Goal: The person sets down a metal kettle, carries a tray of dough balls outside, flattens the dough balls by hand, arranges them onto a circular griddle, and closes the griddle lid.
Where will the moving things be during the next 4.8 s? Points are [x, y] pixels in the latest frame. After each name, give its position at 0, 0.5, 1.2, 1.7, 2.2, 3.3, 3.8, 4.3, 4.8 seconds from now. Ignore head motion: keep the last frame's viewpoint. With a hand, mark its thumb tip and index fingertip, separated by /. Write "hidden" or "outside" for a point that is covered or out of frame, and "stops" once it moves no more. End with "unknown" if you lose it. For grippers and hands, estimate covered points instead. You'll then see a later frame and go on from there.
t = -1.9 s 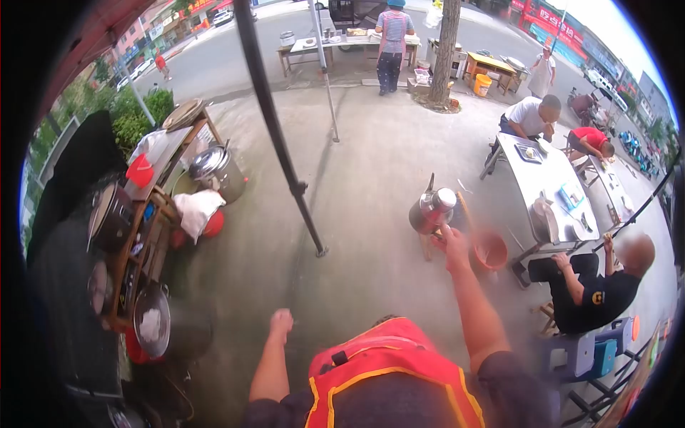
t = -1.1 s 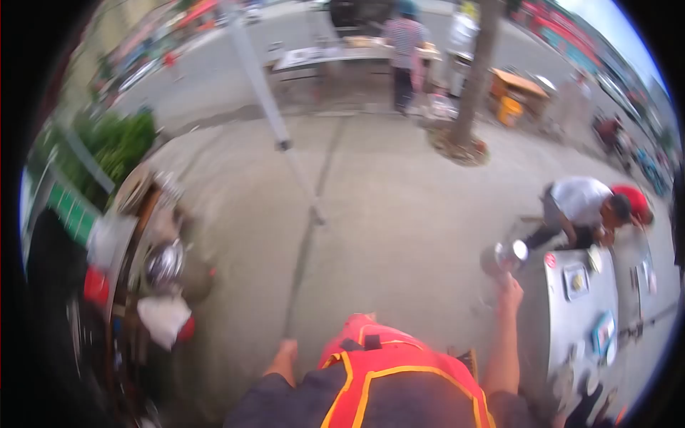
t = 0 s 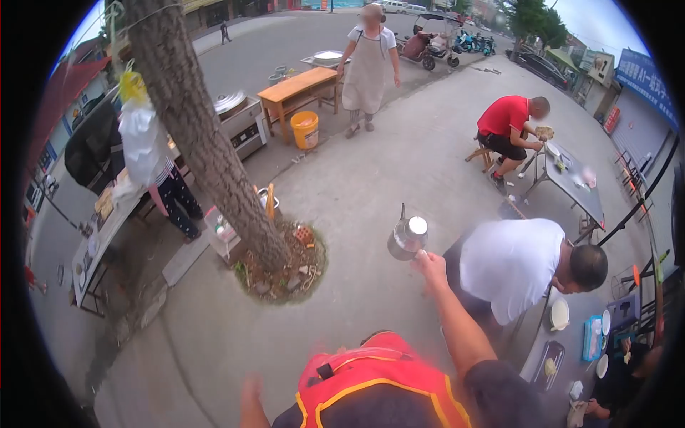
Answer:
small metal kettle: [408, 239] [359, 151] [290, 149] [274, 207] [270, 232] [272, 232] [272, 232] hidden hidden
left hand: [261, 368]/[261, 370] [301, 314]/[303, 318] [325, 233]/[328, 238] [384, 240]/[385, 244] [330, 233]/[332, 236] [334, 227]/[337, 229] [400, 253]/[402, 252] [441, 239]/[441, 238] [421, 277]/[419, 275]
right hand: [419, 251]/[415, 256] [371, 157]/[371, 164] [301, 149]/[303, 153] [282, 204]/[286, 206] [276, 229]/[280, 231] [313, 170]/[310, 170] [327, 176]/[323, 179] [311, 228]/[310, 228] [288, 300]/[283, 299]

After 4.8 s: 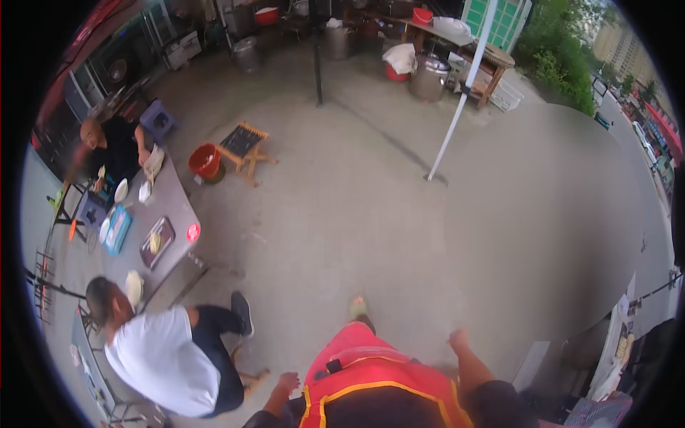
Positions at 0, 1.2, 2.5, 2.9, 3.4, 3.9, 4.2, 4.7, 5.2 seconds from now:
left hand: [296, 372]/[298, 374] [265, 227]/[264, 229] [211, 110]/[212, 113] [212, 115]/[211, 116] [197, 117]/[198, 118] [182, 97]/[182, 101] [184, 103]/[184, 105] [161, 88]/[162, 91] [167, 103]/[168, 104]
right hand: [445, 340]/[451, 340] [342, 124]/[344, 125] [290, 79]/[290, 82] [260, 76]/[261, 76] [235, 69]/[236, 70] [224, 70]/[226, 70] [196, 69]/[196, 70] [202, 72]/[203, 72] [179, 73]/[179, 73]

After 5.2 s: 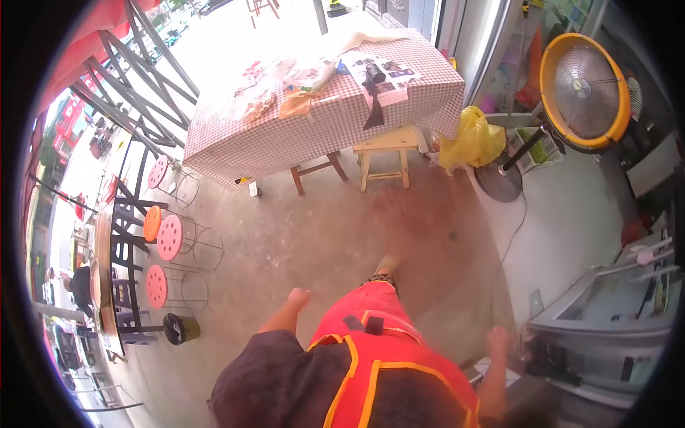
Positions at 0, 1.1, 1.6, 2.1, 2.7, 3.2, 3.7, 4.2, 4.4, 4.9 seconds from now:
large metal baking tray: hidden hidden hidden [663, 279] [663, 279] [663, 279] [663, 279] [658, 281] [660, 282] [671, 261]
left hand: [312, 296]/[308, 298] [374, 226]/[366, 233] [490, 179]/[487, 181] [467, 206]/[462, 208] [539, 158]/[535, 160] [580, 151]/[579, 152] [657, 209]/[657, 210] [662, 269]/[661, 268] [662, 273]/[661, 271] [673, 270]/[672, 266]
right hand: [493, 328]/[492, 328] [515, 278]/[515, 280] [540, 268]/[538, 270] [558, 269]/[557, 271] [598, 231]/[596, 234] [627, 243]/[627, 246] [657, 284]/[655, 290] [651, 307]/[649, 310] [655, 304]/[654, 306] [666, 258]/[664, 260]

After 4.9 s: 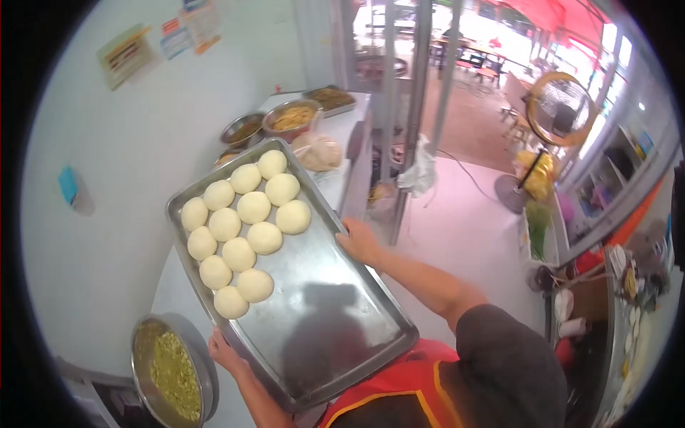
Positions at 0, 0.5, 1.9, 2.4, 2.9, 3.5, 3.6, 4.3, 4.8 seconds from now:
large metal baking tray: [289, 273] [466, 273] [494, 98] [474, 74] [467, 56] [457, 50] [455, 48] [492, 57] [506, 70]
white dough ball: [255, 285] [446, 285] [480, 100] [466, 79] [462, 62] [451, 55] [445, 52] [485, 61] [501, 74]
white dough ball: [230, 302] [434, 294] [482, 84] [459, 65] [456, 50] [445, 41] [443, 39] [484, 47] [499, 58]
left hand: [216, 326]/[225, 337] [347, 314]/[350, 329] [440, 111]/[442, 118] [439, 80]/[437, 86] [442, 61]/[441, 65] [432, 53]/[432, 56] [430, 51]/[429, 53] [469, 55]/[467, 56] [491, 64]/[488, 65]
right hand: [343, 236]/[346, 229] [504, 269]/[507, 264] [518, 123]/[520, 125] [506, 97]/[507, 99] [496, 78]/[498, 80] [481, 68]/[484, 69] [479, 64]/[481, 65] [508, 76]/[509, 78] [521, 88]/[522, 90]

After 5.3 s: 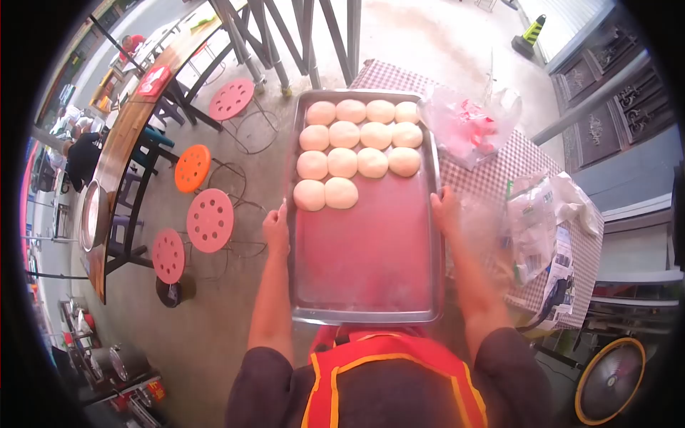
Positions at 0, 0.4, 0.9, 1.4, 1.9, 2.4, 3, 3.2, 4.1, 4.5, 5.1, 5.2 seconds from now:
white dough ball: [340, 193] [345, 197] [353, 193] [351, 196] [381, 230] [435, 381] outside outside outside outside stops
left hand: [282, 206]/[283, 223] [292, 220]/[287, 213] [337, 217]/[337, 212] [336, 205]/[347, 207] [375, 204]/[397, 219] [458, 358]/[449, 371] outside outside outside outside outside outside
right hand: [435, 195]/[439, 197] [378, 202]/[385, 188] [349, 184]/[359, 187] [353, 190]/[354, 188] [417, 244]/[408, 232] [443, 380]/[442, 360] outside outside outside outside outside outside

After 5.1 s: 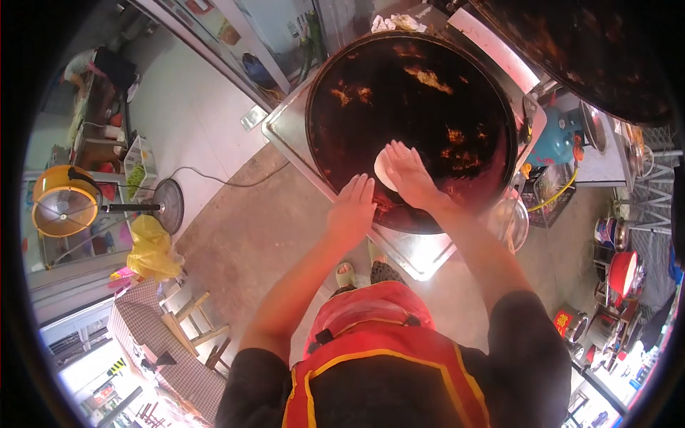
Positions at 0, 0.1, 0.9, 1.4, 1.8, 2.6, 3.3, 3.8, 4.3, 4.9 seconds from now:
white dough ball: [391, 168] [392, 166] [397, 175] [360, 196] [316, 291] hidden hidden hidden hidden [332, 294]
white dough ball: outside outside outside outside outside outside outside outside outside [296, 405]
left hand: [377, 206]/[373, 180] [385, 207]/[383, 178] [298, 258]/[284, 239] [303, 311]/[289, 300] [321, 360]/[309, 354] outside outside outside outside/[248, 419] [285, 379]/[300, 368]
right hand: [388, 174]/[389, 148] [390, 173]/[392, 147] [391, 188]/[387, 162] [365, 203]/[359, 177] [348, 195]/[344, 172] [267, 425]/[267, 421] outside outside [252, 427]/[253, 423] [305, 363]/[300, 357]

